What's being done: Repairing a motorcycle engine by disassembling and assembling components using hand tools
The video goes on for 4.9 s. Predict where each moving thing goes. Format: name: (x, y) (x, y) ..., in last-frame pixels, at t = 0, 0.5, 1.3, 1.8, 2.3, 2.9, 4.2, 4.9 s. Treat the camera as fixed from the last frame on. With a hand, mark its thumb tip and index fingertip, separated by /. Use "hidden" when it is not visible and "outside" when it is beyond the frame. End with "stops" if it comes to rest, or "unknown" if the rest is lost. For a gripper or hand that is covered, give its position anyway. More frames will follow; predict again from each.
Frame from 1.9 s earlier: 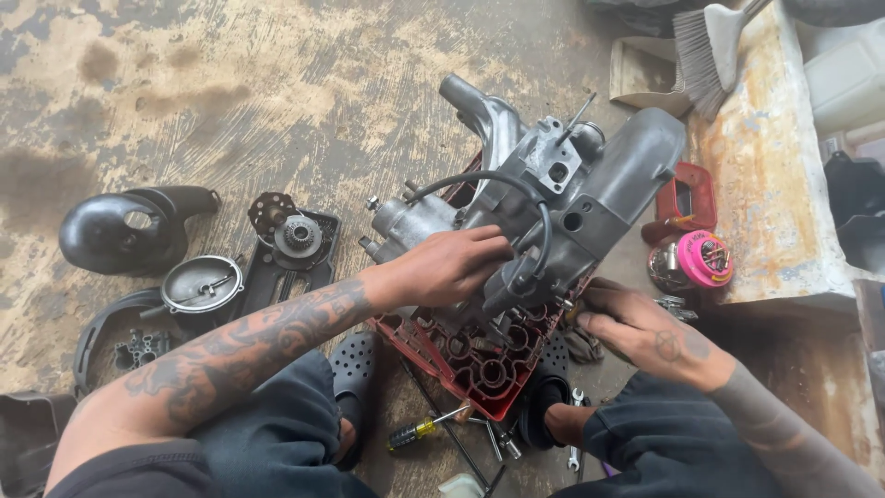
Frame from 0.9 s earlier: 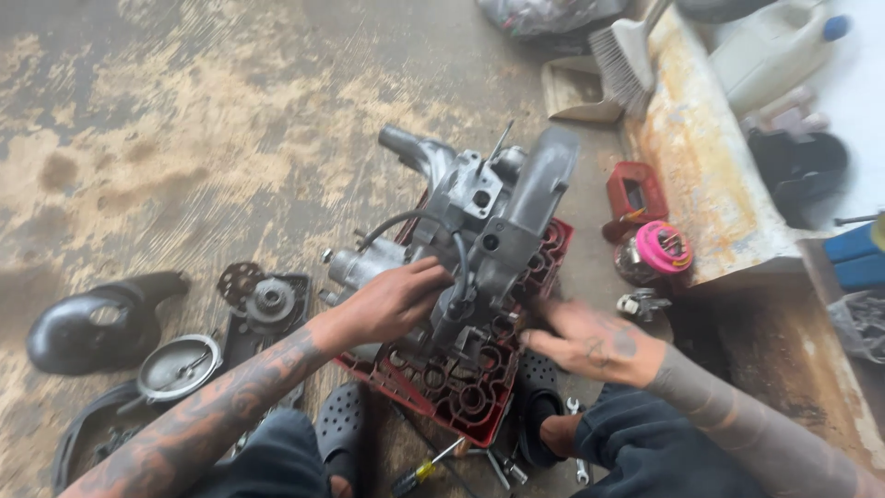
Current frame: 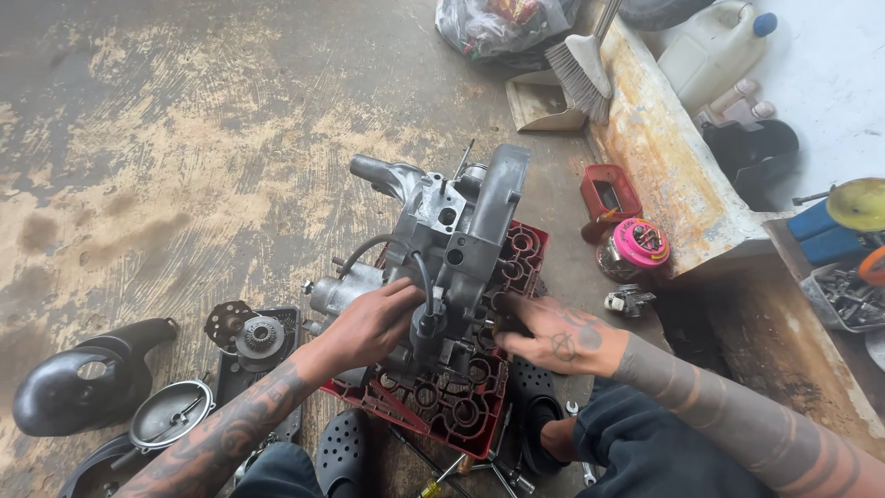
black ignition coil with cable: (427, 320) (429, 320) (429, 318) (427, 321) (427, 321) (423, 322) (415, 324) (404, 332)
left hand: (415, 309)/(427, 308) (416, 308)/(427, 308) (417, 302)/(422, 316) (418, 299)/(413, 326) (428, 299)/(422, 314) (425, 307)/(430, 316) (421, 303)/(425, 313) (424, 302)/(399, 323)

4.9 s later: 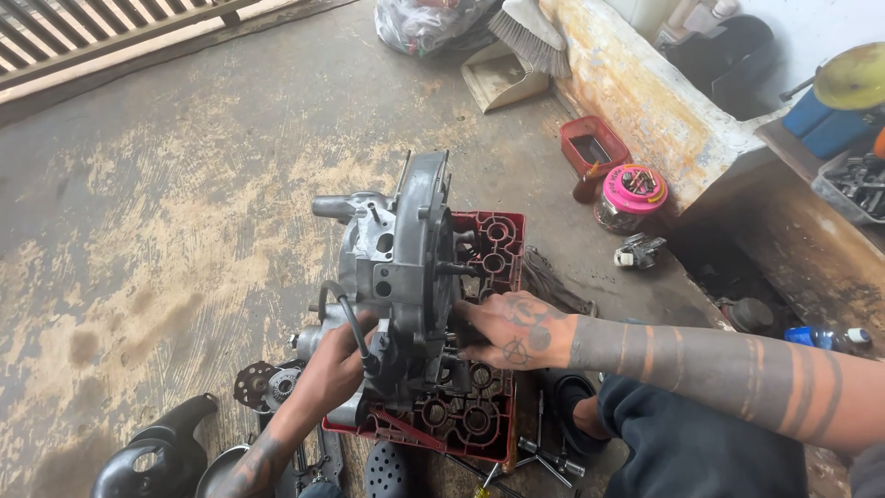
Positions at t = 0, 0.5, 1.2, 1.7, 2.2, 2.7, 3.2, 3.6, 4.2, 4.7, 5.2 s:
black ignition coil with cable: (376, 360) (374, 362) (375, 363) (380, 356) (388, 346) (392, 341) (393, 342) (395, 338) (402, 334) stops
dark Y-shaped socket wrench: (470, 332) (464, 335) (466, 335) (461, 332) (463, 330) (462, 325) (466, 327) (464, 328) (480, 310) (503, 292) (489, 301)
left hand: (386, 326)/(373, 351) (379, 330)/(378, 362) (389, 348)/(394, 317) (368, 335)/(384, 339) (375, 335)/(382, 352) (372, 331)/(387, 343) (370, 334)/(388, 328) (376, 326)/(387, 352) (242, 415)/(253, 431) outside outside
right hand: (463, 355)/(463, 320) (458, 356)/(449, 317) (459, 359)/(447, 319) (443, 358)/(446, 317) (444, 354)/(447, 325) (443, 356)/(452, 327) (447, 355)/(451, 324) (448, 353)/(452, 324) (468, 339)/(463, 303) (492, 320)/(501, 297) (482, 332)/(485, 311)

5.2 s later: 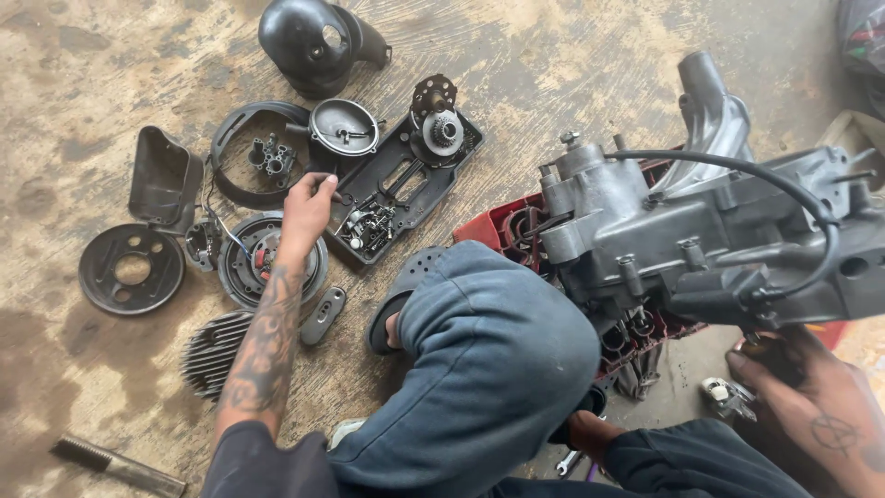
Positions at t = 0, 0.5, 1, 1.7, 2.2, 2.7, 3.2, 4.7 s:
black ignition coil with cable: (722, 293) (722, 293) (711, 285) (708, 286) (703, 285) (699, 282) (719, 280) (723, 284)
dark Y-shaped socket wrench: (777, 357) (768, 365) (749, 359) (803, 380) (808, 362) (783, 341) (777, 345) (737, 338)
left hand: (333, 178)/(337, 181) (702, 377)/(683, 251) (737, 346)/(729, 266) (739, 333)/(739, 273) (734, 332)/(739, 278) (719, 341)/(721, 277) (749, 341)/(733, 268) (725, 335)/(745, 268)
right hand: (733, 362)/(743, 349) (727, 363)/(736, 348) (730, 360)/(729, 341) (785, 380)/(779, 356) (785, 320)/(783, 311) (763, 296)/(749, 291) (765, 290)/(747, 285) (726, 284)/(722, 281)

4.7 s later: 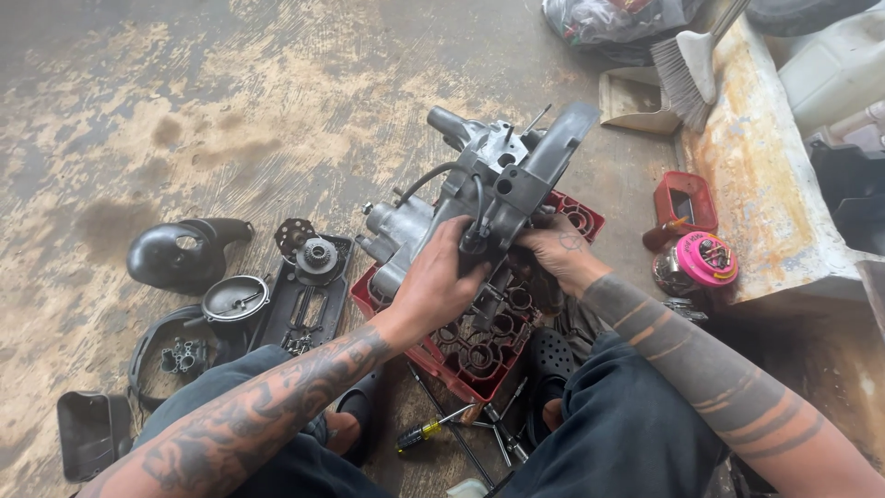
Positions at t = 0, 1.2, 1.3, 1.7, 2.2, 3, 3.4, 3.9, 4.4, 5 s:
dark Y-shaped socket wrench: (536, 266) (536, 272) (537, 272) (552, 266) (558, 264) (545, 275) (555, 265) (556, 272) (596, 256) (598, 261)
left hand: (486, 270)/(472, 220) (483, 265)/(472, 221) (484, 267)/(472, 223) (485, 271)/(473, 225) (483, 269)/(474, 224) (469, 285)/(474, 225) (467, 291)/(476, 227) (458, 281)/(473, 225) (474, 272)/(463, 220) (472, 272)/(471, 227)
right hand: (495, 236)/(503, 235) (499, 236)/(507, 243) (497, 236)/(508, 241) (492, 231)/(507, 234) (509, 236)/(526, 238) (502, 237)/(511, 246) (513, 236)/(524, 241) (525, 241)/(542, 252) (566, 234)/(581, 248) (562, 238)/(562, 241)

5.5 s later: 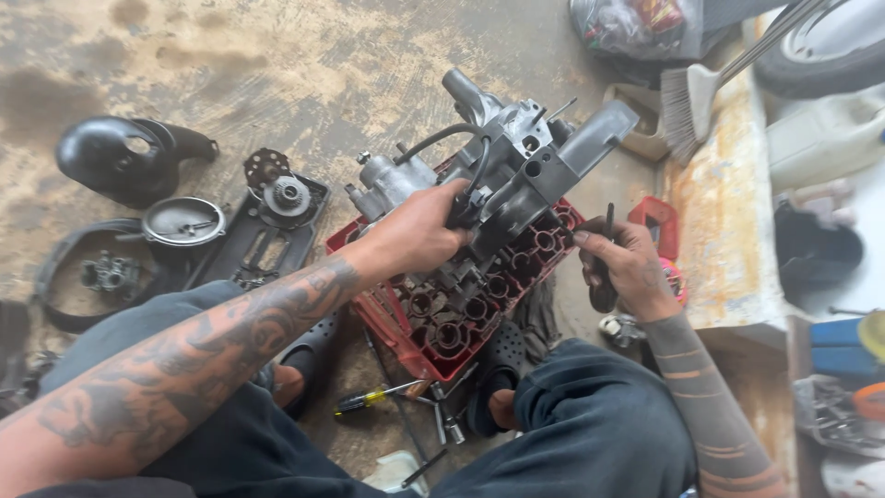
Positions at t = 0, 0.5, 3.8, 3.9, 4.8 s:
black ignition coil with cable: (466, 206) (449, 216) (86, 303) (102, 283) (105, 303)
dark Y-shaped socket wrench: (603, 263) (599, 265) hidden (689, 310) (507, 286)
left hand: (477, 246)/(479, 201) (438, 249)/(451, 216) (128, 284)/(75, 270) (140, 241)/(88, 234) (418, 290)/(420, 280)
right hand: (575, 235)/(574, 238) (573, 239)/(574, 239) (737, 259)/(710, 238) (724, 260)/(707, 244) (489, 306)/(475, 306)

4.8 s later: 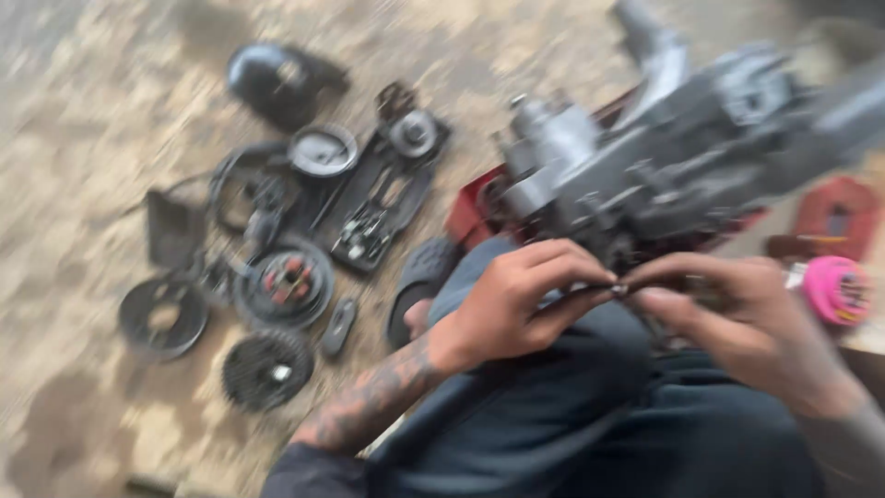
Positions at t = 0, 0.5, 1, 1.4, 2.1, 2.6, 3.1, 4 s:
dark Y-shaped socket wrench: (691, 293) (727, 298) (759, 302) (784, 305) (715, 228) (705, 224) (714, 280) (806, 337)
left hand: (599, 288)/(606, 278) (342, 244)/(339, 237) (365, 186)/(360, 156) (591, 197)/(602, 165) (626, 241)/(637, 213) (633, 251)/(634, 208) (603, 285)/(611, 235) (393, 80)/(395, 73)

